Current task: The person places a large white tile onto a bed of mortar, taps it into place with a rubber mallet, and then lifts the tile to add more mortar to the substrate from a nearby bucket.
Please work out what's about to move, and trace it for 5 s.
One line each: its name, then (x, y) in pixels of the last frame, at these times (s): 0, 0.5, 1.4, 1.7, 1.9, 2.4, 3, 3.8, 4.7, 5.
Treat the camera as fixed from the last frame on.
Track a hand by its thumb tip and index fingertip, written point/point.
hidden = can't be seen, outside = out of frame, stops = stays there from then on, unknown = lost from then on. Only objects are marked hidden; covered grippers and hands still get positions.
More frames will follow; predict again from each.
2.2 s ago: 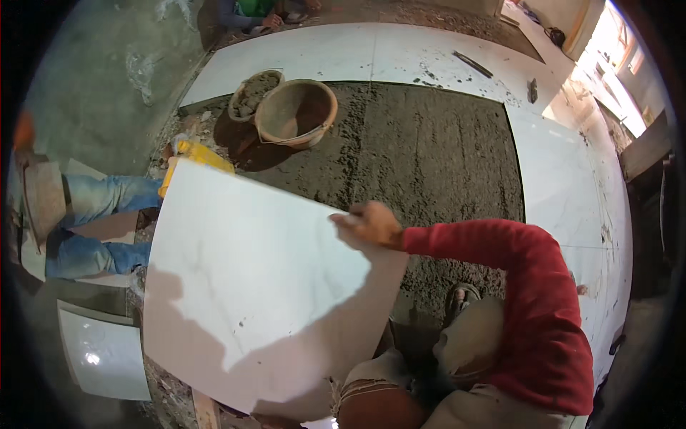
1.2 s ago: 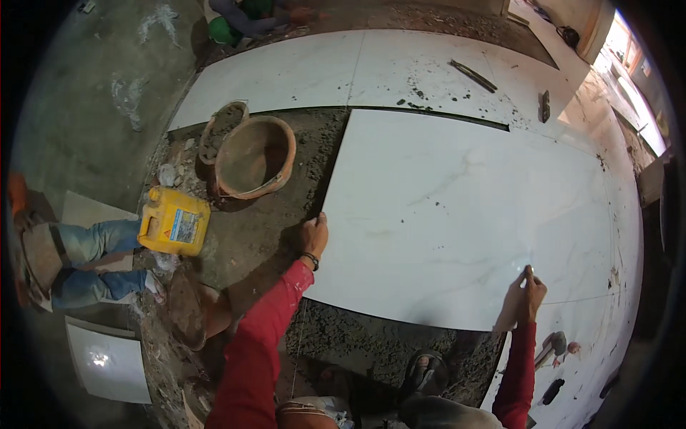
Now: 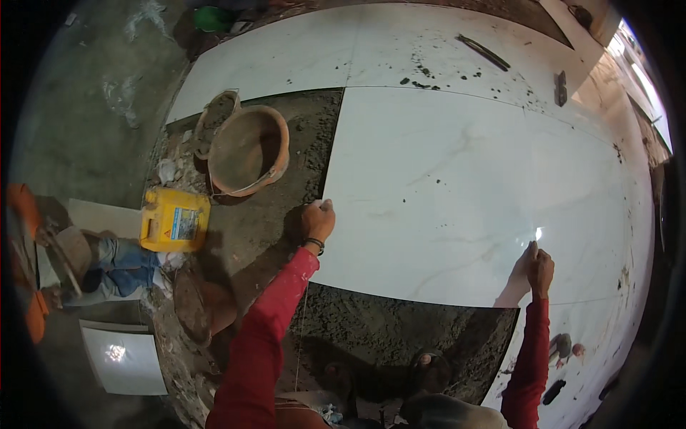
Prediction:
rubber mallet with wooden handle: (557, 349) (557, 349) (557, 349) (557, 349) (557, 349) (557, 349) (527, 282) (469, 264) (465, 248) (447, 239)
left hand: (328, 198)/(326, 208) (245, 150)/(250, 141) (299, 260)/(295, 260) (301, 257)/(297, 256) (307, 261)/(301, 261) (390, 292)/(383, 260) (413, 301)/(414, 250) (411, 293)/(409, 244) (393, 296)/(369, 237) (394, 298)/(370, 237)
right hand: (536, 244)/(534, 260) (612, 208)/(614, 226) (456, 220)/(485, 202) (454, 209)/(485, 191) (442, 215)/(473, 193) (549, 358)/(554, 363) (525, 325)/(526, 318) (458, 301)/(468, 301) (460, 284)/(464, 283) (454, 277)/(461, 279)

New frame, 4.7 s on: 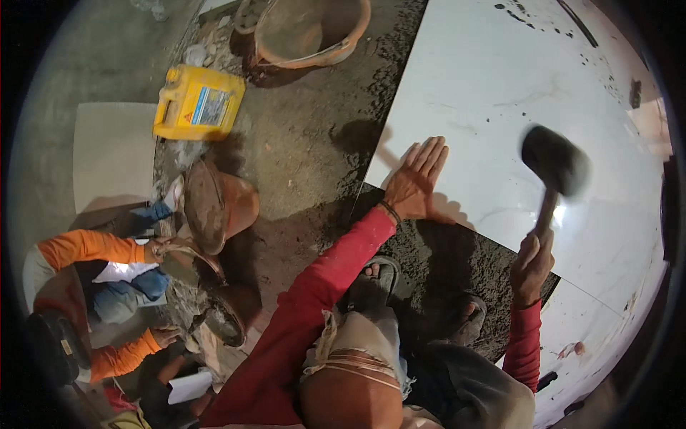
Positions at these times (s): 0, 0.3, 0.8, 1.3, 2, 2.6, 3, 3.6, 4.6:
rubber mallet with wooden handle: (550, 193) (532, 177) (506, 124) (519, 91) (505, 42) (486, 31) (527, 23) (565, 40) (587, 51)
left hand: (454, 224)/(444, 148) (453, 226)/(444, 148) (453, 222)/(443, 148) (453, 223)/(445, 147) (477, 184)/(467, 113) (479, 171)/(469, 105) (479, 167)/(472, 101) (479, 154)/(477, 94) (495, 84)/(469, 35)
right hand: (528, 231)/(529, 232) (521, 222)/(526, 226) (515, 164)/(522, 169) (518, 126)/(524, 133) (512, 86)/(520, 93) (497, 75)/(506, 86) (519, 75)/(527, 84) (547, 81)/(551, 92) (564, 88)/(566, 95)

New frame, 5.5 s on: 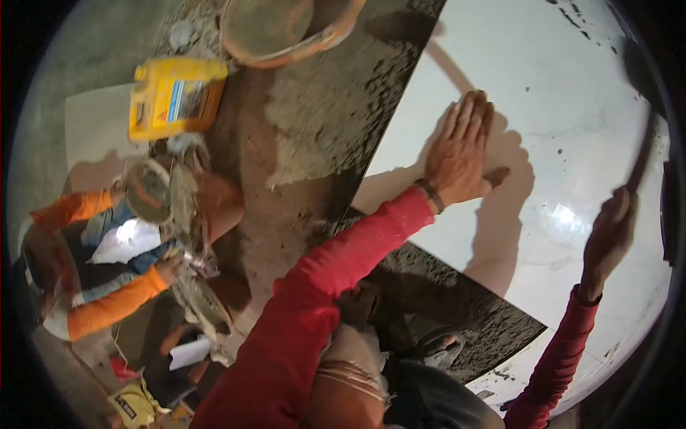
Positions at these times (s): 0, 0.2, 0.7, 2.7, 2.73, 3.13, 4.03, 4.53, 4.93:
rubber mallet with wooden handle: (646, 134) (590, 148) (624, 209) (596, 176) (589, 187) (580, 139) (619, 167) (585, 170) (642, 186)
left hand: (509, 173)/(488, 106) (511, 182)/(489, 117) (497, 178)/(487, 116) (504, 135)/(508, 93) (504, 136)/(508, 93) (504, 138)/(509, 95) (565, 51)/(561, 17) stops
right hand: (607, 195)/(601, 189) (583, 209)/(583, 206) (587, 236)/(589, 236) (557, 220)/(562, 226) (557, 217)/(563, 223) (571, 192)/(578, 201) (592, 217)/(591, 218) (587, 224)/(583, 232) (606, 219)/(596, 224)

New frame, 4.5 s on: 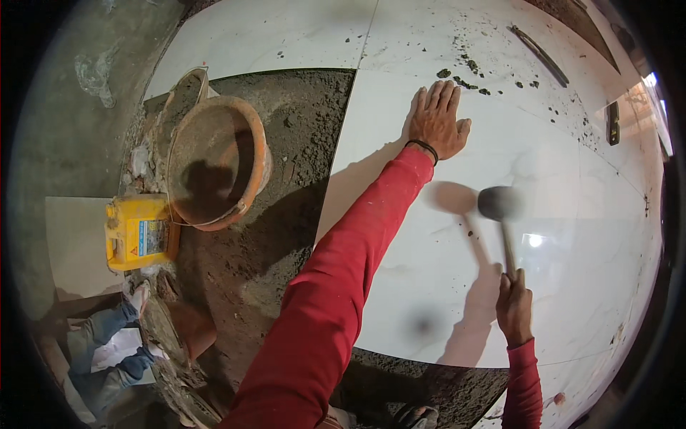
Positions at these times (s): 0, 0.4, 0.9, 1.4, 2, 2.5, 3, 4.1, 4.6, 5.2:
rubber mallet with wooden handle: (505, 230) (571, 210) (566, 203) (534, 209) (571, 220) (550, 195) (526, 196) (559, 273) (496, 267) (513, 275)
left hand: (468, 122)/(456, 87) (468, 122)/(456, 87) (468, 122)/(456, 87) (466, 121)/(454, 85) (468, 119)/(456, 84) (464, 120)/(456, 85) (463, 119)/(455, 83) (455, 115)/(441, 79) (445, 123)/(439, 90) (396, 217)/(403, 188)
right hand: (518, 278)/(518, 283) (536, 266)/(530, 271) (538, 264)/(536, 267) (522, 268)/(520, 273) (529, 277)/(523, 279) (523, 265)/(527, 271) (508, 269)/(518, 268) (507, 305)/(507, 304) (480, 311)/(491, 308) (475, 292)/(484, 292)

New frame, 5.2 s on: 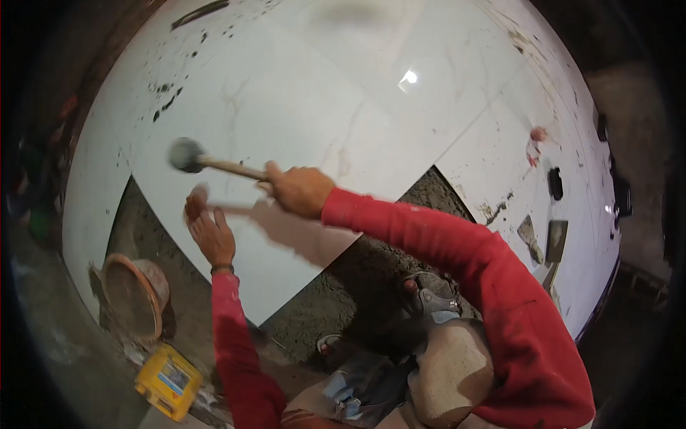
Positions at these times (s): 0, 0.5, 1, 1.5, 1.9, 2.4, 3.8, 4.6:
rubber mallet with wooden handle: (220, 164) (216, 203) (186, 186) (154, 172) (171, 163) (196, 149) (472, 124) (472, 124)
left hand: (214, 210)/(195, 195) (225, 206)/(202, 195) (222, 204)/(196, 197) (219, 200)/(191, 192) (219, 199)/(191, 191) (219, 203)/(193, 193) (249, 329)/(252, 320) (252, 321)/(253, 316)
right hand: (263, 188)/(280, 178) (301, 189)/(301, 179) (267, 153)/(278, 147) (233, 139)/(247, 132) (245, 132)/(256, 122) (260, 133)/(278, 128) (425, 168)/(417, 165) (433, 150)/(430, 156)

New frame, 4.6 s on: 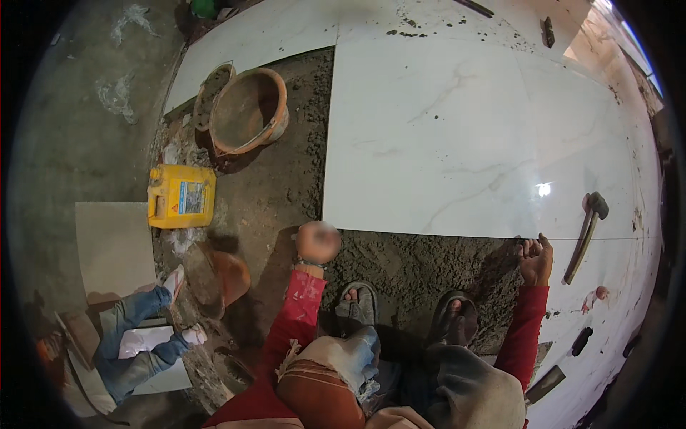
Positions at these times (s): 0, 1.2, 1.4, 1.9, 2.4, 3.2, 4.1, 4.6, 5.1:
large white marble-pattern tile: (431, 137) (433, 133) (433, 140) (430, 124) (240, 166) (209, 122) (198, 145) (206, 149) (210, 156)
left hand: (318, 222)/(317, 221) (313, 178)/(314, 193) (305, 187)/(311, 204) (300, 197)/(303, 205) (155, 200)/(189, 171) (78, 177)/(88, 177) (65, 208)/(66, 224) (74, 195)/(74, 232) (73, 206)/(74, 225)
right hand: (543, 233)/(536, 237) (547, 161)/(548, 185) (549, 172)/(547, 195) (578, 128)/(569, 152) (132, 144)/(183, 137) (394, 299)/(414, 305) (428, 251)/(447, 251) (438, 248)/(456, 250) (432, 250)/(448, 253)

